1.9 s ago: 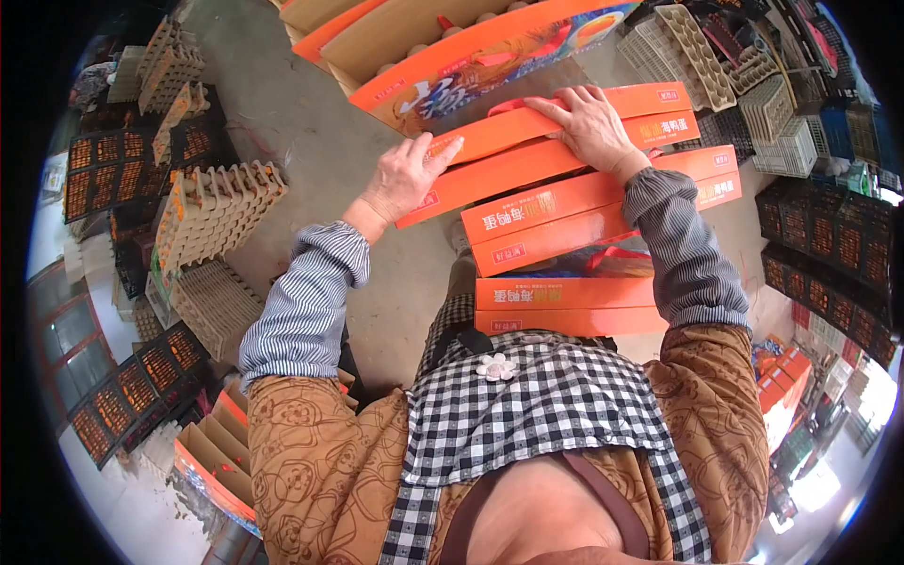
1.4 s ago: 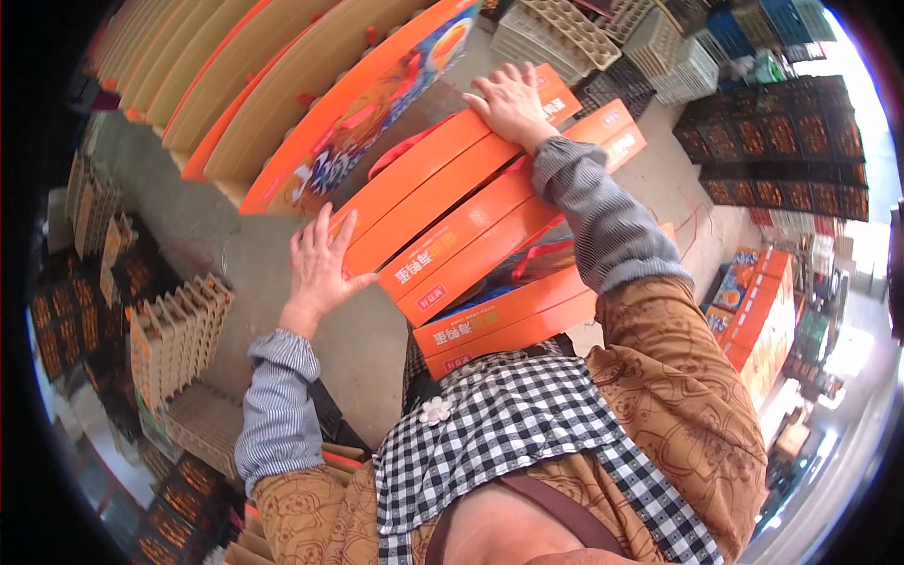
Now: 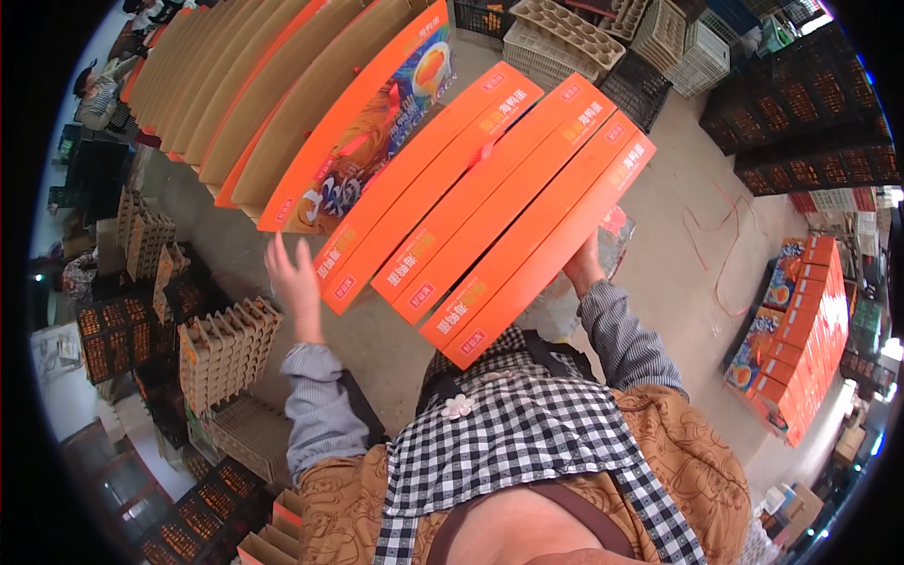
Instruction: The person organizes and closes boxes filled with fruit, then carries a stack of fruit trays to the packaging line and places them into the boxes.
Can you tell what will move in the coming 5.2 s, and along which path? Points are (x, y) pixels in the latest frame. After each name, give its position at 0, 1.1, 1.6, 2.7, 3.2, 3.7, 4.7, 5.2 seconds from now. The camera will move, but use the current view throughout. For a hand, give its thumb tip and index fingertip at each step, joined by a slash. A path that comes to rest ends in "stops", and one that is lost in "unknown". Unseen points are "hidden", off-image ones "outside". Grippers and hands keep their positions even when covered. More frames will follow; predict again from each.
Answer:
orange gift box: (424, 184) (463, 186) (417, 186) stops
orange gift box: (494, 201) (485, 197) (408, 197) stops
orange gift box: (544, 243) (542, 223) (539, 149) stops
orange gift box: (346, 127) (346, 127) (346, 127) (360, 149) (361, 154) (371, 155) (371, 149) (377, 162)
left hand: (312, 241)/(294, 228) (447, 213)/(448, 178) (380, 214)/(377, 182) (263, 246)/(258, 235) (265, 226)/(271, 222) (332, 217)/(305, 174) (330, 208)/(331, 192) (333, 205)/(335, 187)
right hand: (601, 212)/(565, 203) (620, 240)/(603, 232) (626, 231)/(624, 229) (492, 91)/(507, 62) (483, 71)/(493, 74) (480, 81)/(498, 68) (470, 66)/(476, 47) (477, 64)/(483, 53)

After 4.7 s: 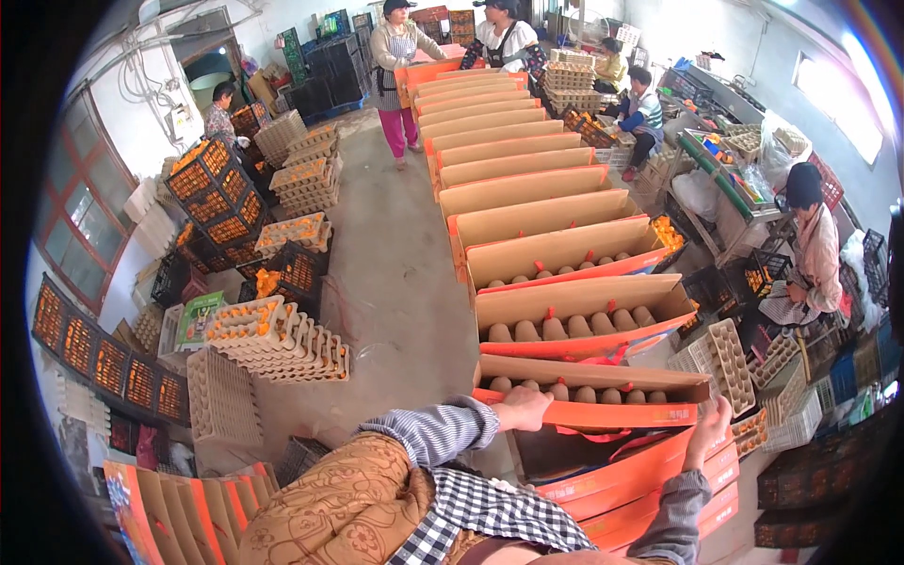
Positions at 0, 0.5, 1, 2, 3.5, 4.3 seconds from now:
orange gift box: (593, 395) (579, 398) (589, 395) (594, 395) (591, 400) (613, 400)
left hand: (537, 415)/(545, 402) (541, 416)/(550, 400) (447, 389)/(450, 382) (544, 387)/(534, 375) (550, 396)/(576, 377) (569, 394)/(594, 374)
right hand: (700, 404)/(712, 391) (693, 387)/(701, 380) (689, 388)/(697, 385) (694, 387)/(702, 384) (614, 404)/(604, 376) (674, 394)/(663, 374)

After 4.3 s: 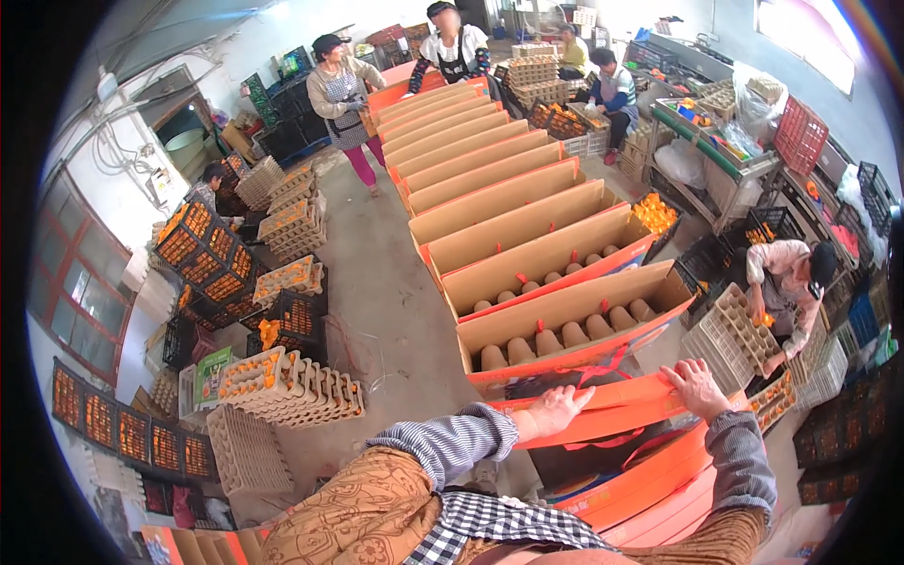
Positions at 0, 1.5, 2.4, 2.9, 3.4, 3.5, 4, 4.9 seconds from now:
orange gift box: (614, 407) (590, 417) (589, 416) (633, 447) (626, 440) (618, 445) stops
orange gift box: (572, 332) (572, 332) (572, 332) (572, 332) (572, 332) (572, 332) (557, 358) (579, 365)
left hand: (569, 408)/(591, 385) (536, 426)/(561, 402) (505, 454)/(536, 413) (569, 490)/(589, 462) (465, 410)/(464, 382) (444, 387)/(436, 354) (469, 390)/(467, 385) (474, 365)/(467, 346)
right hand: (678, 389)/(664, 371) (637, 383)/(639, 377) (652, 367)/(663, 356) (668, 390)/(678, 385) (663, 391)/(674, 376) (658, 382)/(675, 354) (615, 383)/(620, 380) (687, 364)/(704, 361)

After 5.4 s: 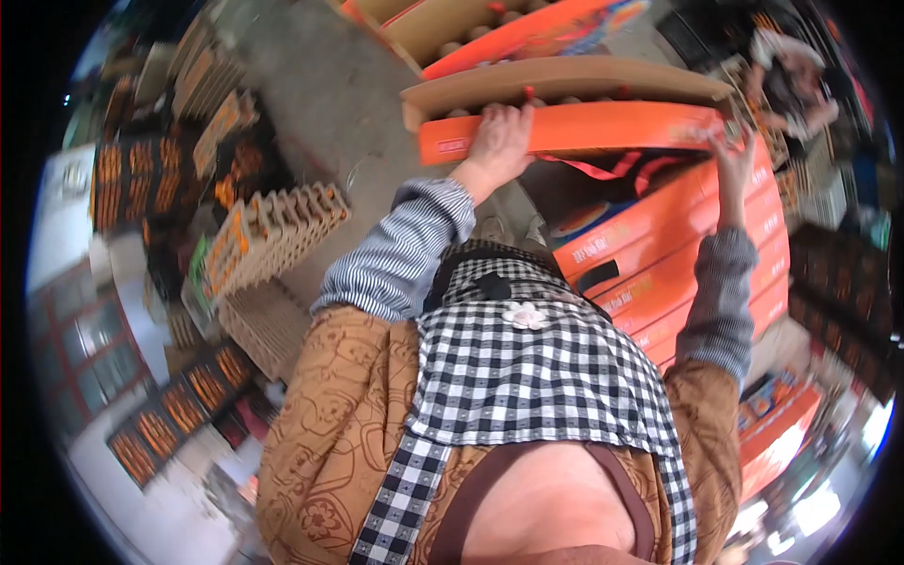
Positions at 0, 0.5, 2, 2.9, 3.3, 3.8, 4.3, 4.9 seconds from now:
orange gift box: (572, 116) (587, 118) (562, 116) (577, 114) (580, 121) (577, 117) (586, 122) (600, 121)
left hand: (523, 154)/(518, 105) (516, 161)/(508, 140) (420, 150)/(422, 138) (533, 141)/(530, 97) (533, 145)/(533, 98) (525, 135)/(546, 103) (533, 131)/(551, 98) (538, 120)/(559, 90)
right hand: (702, 130)/(717, 114) (641, 144)/(630, 100) (685, 100)/(691, 96) (680, 97)/(685, 94) (675, 96)/(681, 95) (636, 118)/(629, 83) (601, 112)/(576, 88) (670, 108)/(651, 74)

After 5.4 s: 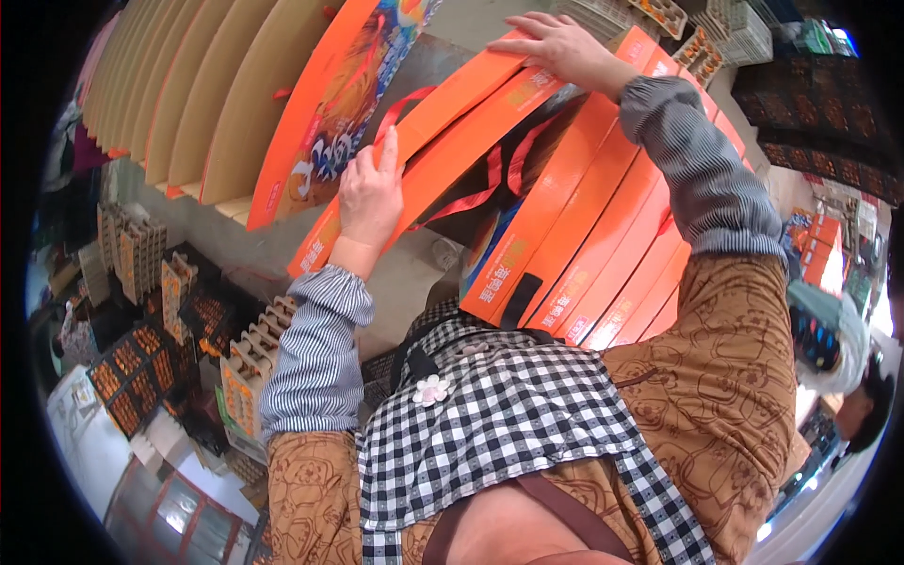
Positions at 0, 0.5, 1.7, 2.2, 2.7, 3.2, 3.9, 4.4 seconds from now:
orange gift box: (445, 134) (422, 154) (399, 184) (498, 168) (433, 204) stops
orange gift box: (311, 106) (311, 106) (311, 106) (311, 106) (311, 106) (342, 130) (345, 121) (357, 114)
left hand: (396, 168)/(391, 126) (400, 164)/(402, 124) (365, 271)/(359, 211) (472, 285)/(465, 221) (253, 247)/(230, 230) (252, 269)/(241, 256) (247, 242)/(242, 223) (319, 201)/(276, 157)
right hand: (534, 60)/(492, 44) (461, 77)/(463, 46) (458, 66)/(472, 33) (537, 44)/(542, 30) outside (543, 43)/(548, 25) (495, 3)/(517, 6) (521, 25)/outside

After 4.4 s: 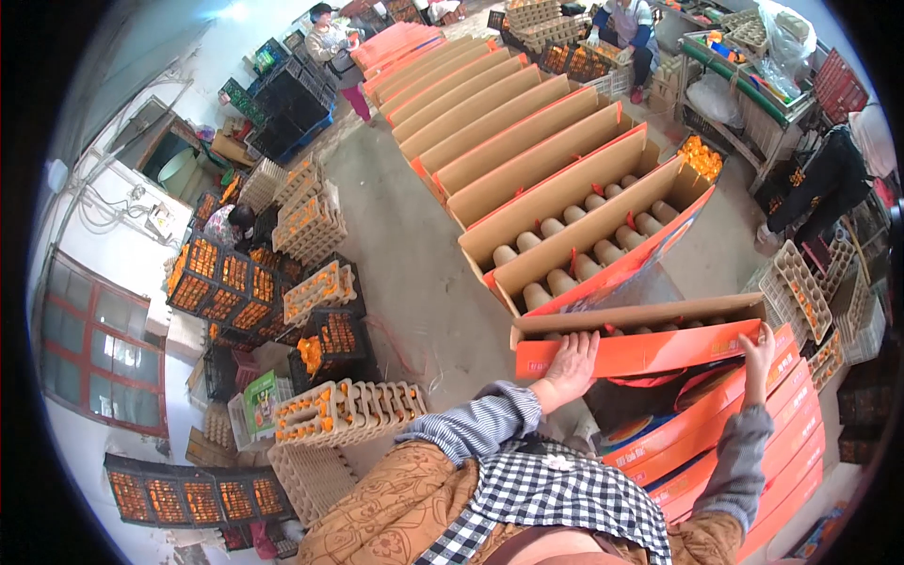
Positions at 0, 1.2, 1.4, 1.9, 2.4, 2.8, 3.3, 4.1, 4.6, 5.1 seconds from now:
orange gift box: (638, 339) (636, 351) (639, 346) (634, 344) (631, 354) (635, 354) (646, 353) (651, 350) (652, 350) (663, 346)
left hand: (591, 377)/(592, 332) (582, 383)/(583, 369) (580, 379)/(579, 364) (490, 348)/(493, 344) (521, 348)/(516, 331) (611, 338)/(621, 323) (624, 361)/(631, 325) (619, 352)/(641, 333) (625, 356)/(642, 333) (629, 351)/(648, 329)
right hand: (744, 336)/(763, 321) (758, 320)/(752, 314) (733, 318)/(738, 313) (731, 321)/(731, 323) (736, 319)/(740, 319) (737, 323)/(743, 317) (734, 325)/(737, 324) (688, 343)/(686, 312) (667, 349)/(650, 325) (700, 342)/(687, 321)

